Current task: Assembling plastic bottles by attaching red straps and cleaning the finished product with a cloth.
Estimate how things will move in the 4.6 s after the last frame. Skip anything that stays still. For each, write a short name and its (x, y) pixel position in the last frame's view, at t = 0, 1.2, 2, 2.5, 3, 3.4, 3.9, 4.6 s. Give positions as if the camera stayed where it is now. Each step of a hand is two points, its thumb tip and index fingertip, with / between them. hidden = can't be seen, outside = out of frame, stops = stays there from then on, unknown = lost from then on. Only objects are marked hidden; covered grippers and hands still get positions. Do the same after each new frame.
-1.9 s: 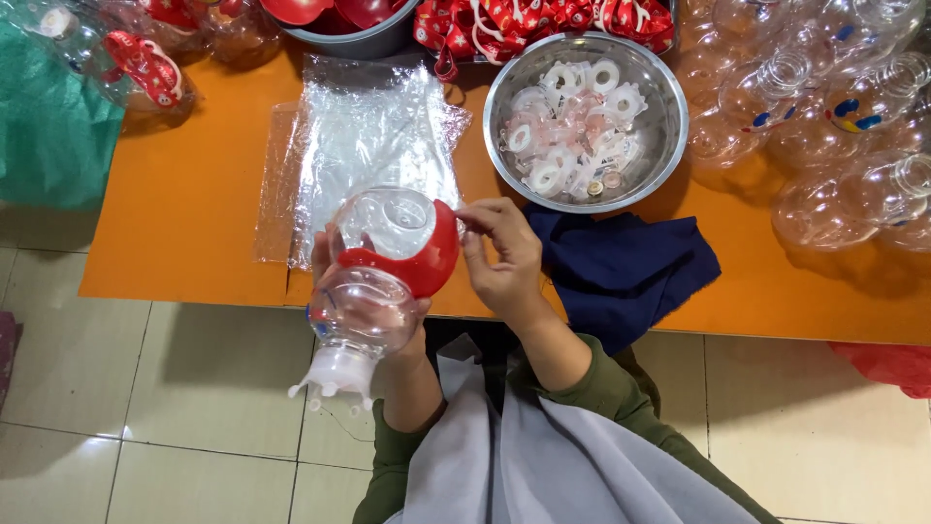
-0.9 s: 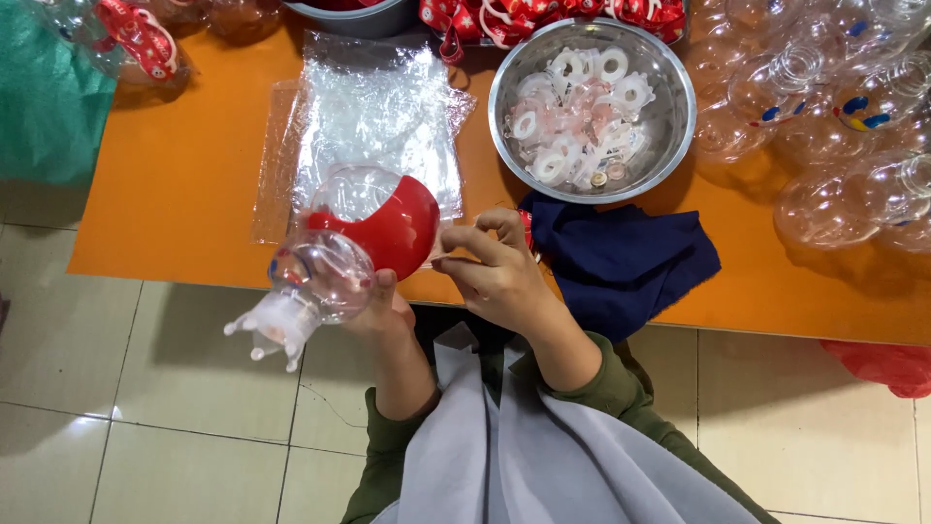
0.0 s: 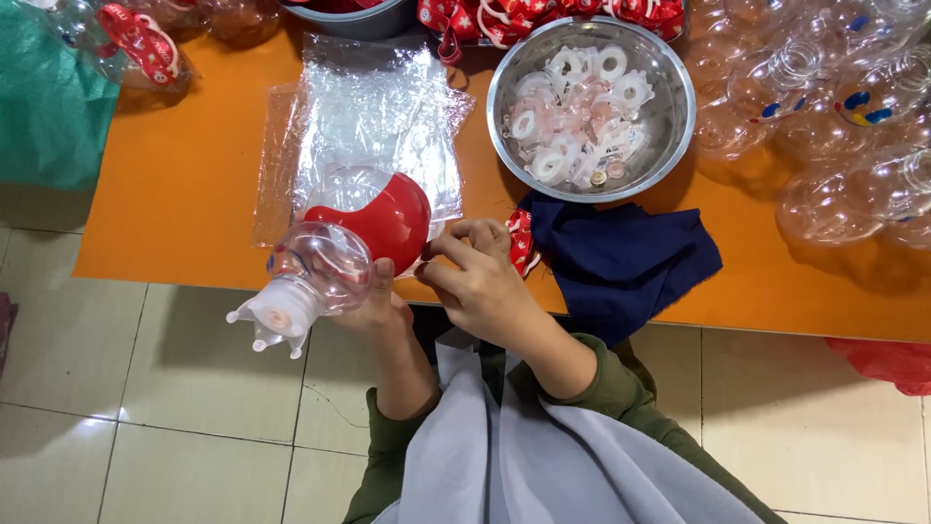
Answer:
clear character bottle with red shell and white crown cap: (339, 255) (430, 232) (464, 208) (469, 207) (459, 231) (463, 210) (475, 186) (467, 215)
clear plastic bag: hidden hidden hidden (394, 161) (391, 180) (409, 173) (431, 166) (449, 210)
left hand: (421, 230)/(320, 207) (452, 233)/(392, 221) (425, 225)/(419, 206) (455, 236)/(454, 220) (409, 228)/(407, 206) (458, 249)/(459, 229) (502, 255)/(504, 236) (387, 255)/(405, 189)
right hand: (417, 271)/(418, 274) (447, 349)/(461, 211) (482, 239)/(502, 194) (489, 254)/(512, 210) (495, 280)/(496, 243) (506, 279)/(502, 232) (499, 263)/(520, 214) (508, 254)/(540, 208)

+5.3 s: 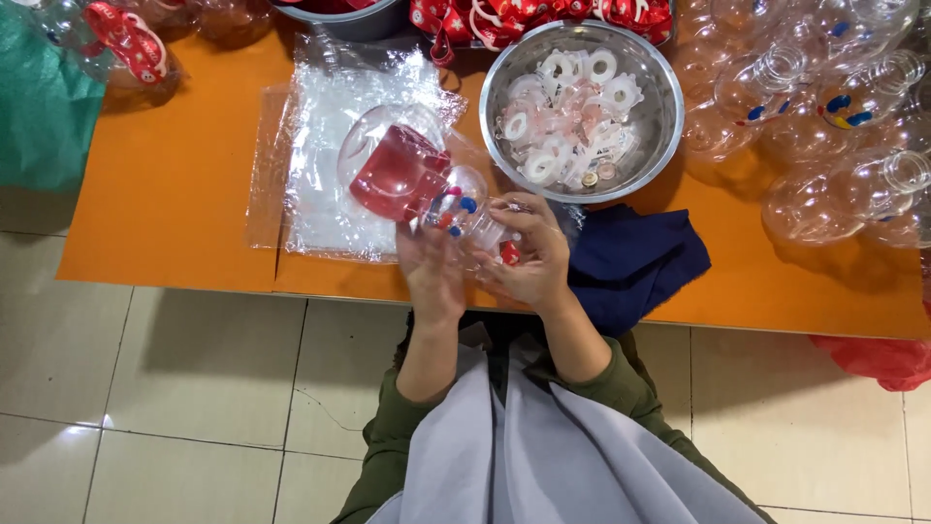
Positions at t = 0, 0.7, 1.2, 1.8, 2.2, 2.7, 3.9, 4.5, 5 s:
clear character bottle with red shell and white crown cap: (431, 186) (456, 190) (441, 168) (441, 159) (443, 154) (446, 159) (438, 160) stops
clear plastic bag: (436, 189) (471, 208) (447, 176) (448, 163) (449, 154) stops
folded red patterned strap: (509, 253) (509, 253) (509, 253) (509, 253) (509, 253) (509, 253) (514, 246) (506, 278) (502, 286)
left hand: (434, 227)/(411, 190) (472, 232)/(483, 227) (541, 268)/(548, 255) (452, 233)/(446, 228) (481, 227)/(443, 216) (464, 224)/(462, 231) (514, 246)/(506, 229) (497, 276)/(493, 227) (501, 288)/(466, 232)
right hand: (471, 253)/(493, 210) (480, 225)/(490, 173) (449, 172)/(430, 118) (445, 158)/(438, 117) (441, 147)/(432, 97) (447, 143)/(428, 101) (514, 232)/(509, 205) (516, 284)/(508, 252) (527, 284)/(517, 264)

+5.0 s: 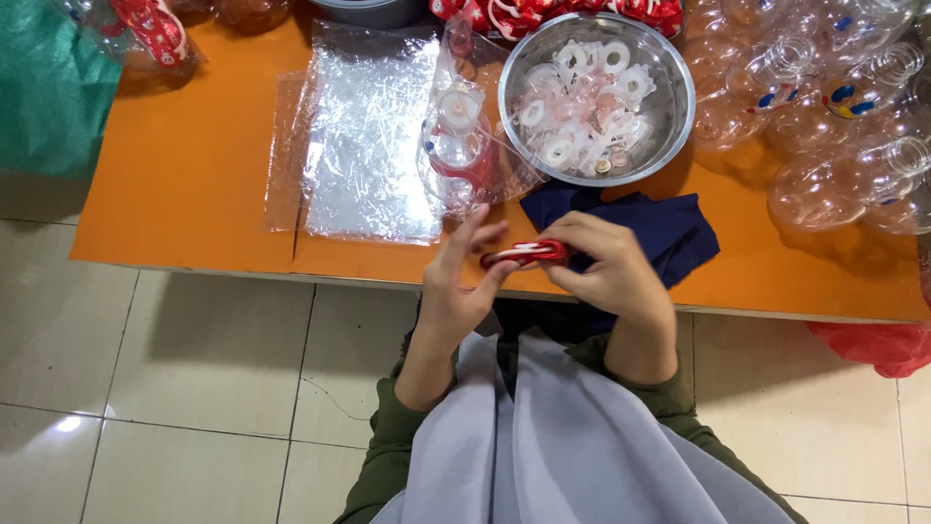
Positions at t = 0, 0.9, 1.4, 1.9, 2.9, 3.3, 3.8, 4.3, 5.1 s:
clear character bottle with red shell and white crown cap: (460, 140) (460, 140) (460, 140) (460, 140) (460, 140) (460, 140) (460, 144) (476, 209) (473, 233)
clear plastic bag: (471, 137) (468, 144) (459, 156) (458, 154) (469, 146) (468, 146) (477, 149) (494, 201) (495, 227)
folded red patterned strap: (527, 255) (478, 132) (456, 163) (448, 186) (469, 185) (469, 185) (484, 192) (518, 220) (525, 240)
left hand: (518, 264)/(486, 207) (529, 179)/(515, 192) (510, 194)/(506, 202) (517, 201)/(521, 209) (516, 194)/(513, 194) (405, 194)/(395, 161) (442, 88)/(448, 100) (444, 178)/(462, 157) (421, 194)/(443, 183)
right hand: (543, 261)/(535, 240) (505, 136)/(527, 133) (498, 147)/(462, 133) (501, 187)/(510, 196) (503, 162)/(473, 151) (518, 256)/(602, 102) (528, 149)/(508, 133) (549, 146)/(534, 135) (543, 197)/(562, 188)

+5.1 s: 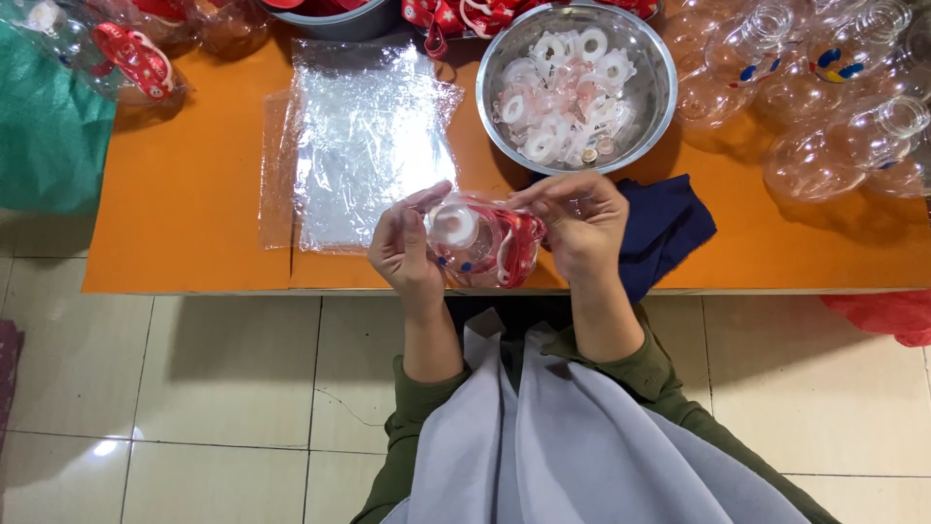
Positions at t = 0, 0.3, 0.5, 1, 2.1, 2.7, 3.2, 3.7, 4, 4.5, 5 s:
clear character bottle with red shell and white crown cap: (468, 242) (469, 241) (475, 243) (479, 246) (482, 254) (488, 254) (480, 253) (518, 267) (512, 270) (501, 256) (499, 270)
clear plastic bag: (486, 237) (489, 239) (492, 241) (495, 237) (494, 247) (499, 247) (493, 241) (531, 249) (532, 237) (527, 233) (529, 244)
folded red patterned strap: (516, 247) (519, 246) (523, 253) (533, 253) (529, 260) (526, 260) (533, 263) (537, 267) (528, 271) (524, 256) (529, 270)
left hand: (410, 211)/(432, 198) (408, 213)/(432, 208) (436, 222)/(434, 204) (424, 224)/(425, 219) (451, 221)/(458, 218) (465, 209)/(470, 207) (471, 287)/(402, 273) (535, 237)/(526, 192) (532, 233)/(518, 187) (518, 215)/(499, 173) (524, 232)/(504, 211)
right hand: (532, 202)/(551, 192) (570, 228)/(584, 133) (536, 214)/(522, 205) (535, 206)/(539, 179) (556, 192)/(531, 202) (543, 238)/(529, 176) (538, 194)/(530, 192) (554, 192)/(531, 190) (589, 192)/(543, 192) (547, 197)/(532, 204) (570, 227)/(546, 231)

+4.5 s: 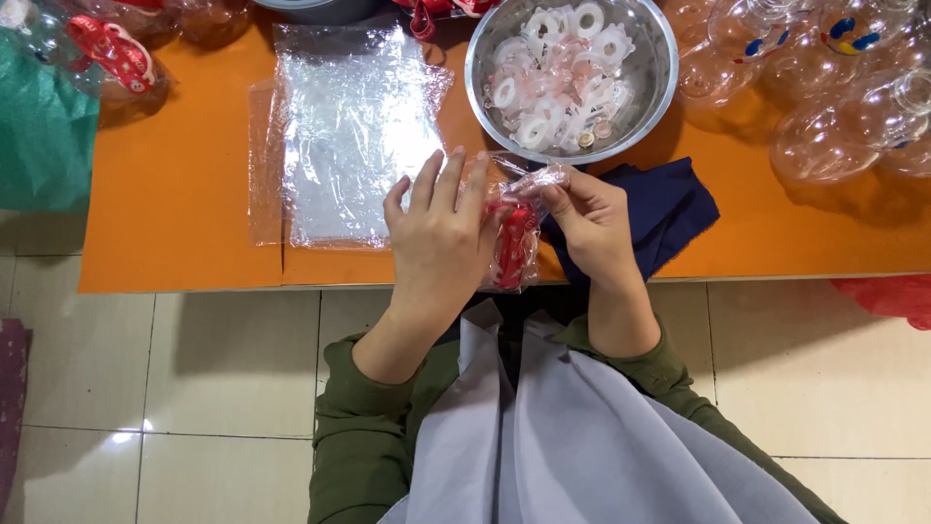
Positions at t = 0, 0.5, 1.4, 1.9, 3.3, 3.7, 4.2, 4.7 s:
clear character bottle with red shell and white crown cap: (495, 245) (493, 260) (503, 260) (498, 250) (483, 252) (476, 260) stops
clear plastic bag: (516, 221) (519, 233) (523, 243) (523, 241) (476, 250) (473, 255) stops
folded red patterned strap: (514, 246) (519, 261) (525, 258) (532, 251) hidden hidden hidden hidden
left hand: (508, 203)/(486, 158) (513, 220)/(493, 199) (530, 230)/(518, 150) (535, 258)/(514, 165) (408, 215)/(429, 237) (435, 230)/(446, 251) (451, 251)/(437, 257) (453, 241)/(448, 236)
right hand: (536, 184)/(521, 191) (560, 215)/(536, 219) (527, 250)/(533, 211) (561, 224)/(572, 184) (472, 256)/(469, 206) (462, 262)/(452, 218) (463, 266)/(448, 213) (456, 264)/(441, 217)

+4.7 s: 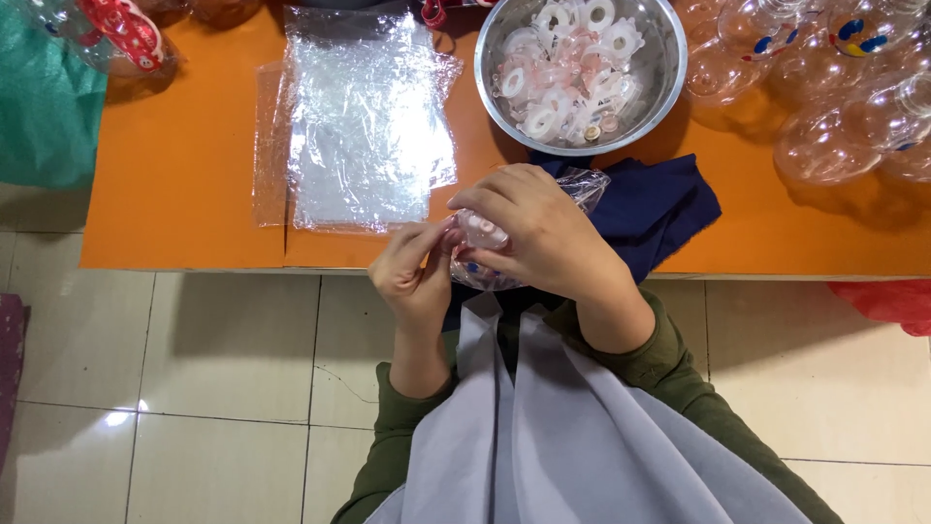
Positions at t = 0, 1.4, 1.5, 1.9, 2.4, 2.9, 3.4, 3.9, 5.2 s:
clear character bottle with red shell and white crown cap: (480, 250) (483, 243) (479, 242) (473, 194) (474, 191) (474, 182) (464, 190) (330, 170) (250, 63)
clear plastic bag: (479, 245) (498, 238) (496, 237) (493, 193) (494, 190) (493, 181) (476, 185) (348, 164) (260, 46)
folded red patterned strap: hidden (527, 242) (526, 242) (515, 206) (518, 206) (513, 203) (504, 206) (382, 182) (306, 80)
left hand: (460, 228)/(456, 223) (444, 243)/(453, 197) (426, 229)/(449, 204) (424, 185)/(437, 165) (422, 173)/(435, 150) (456, 187)/(440, 155) (492, 220)/(435, 167) (368, 198)/(295, 148) (297, 165)/(271, 150)
right hand: (462, 251)/(450, 204) (549, 219)/(551, 201) (552, 215)/(551, 204) (546, 182)/(545, 179) (550, 183)/(557, 160) (550, 179)/(559, 151) (517, 190)/(521, 178) (391, 170)/(396, 140) (317, 16)/(313, 15)

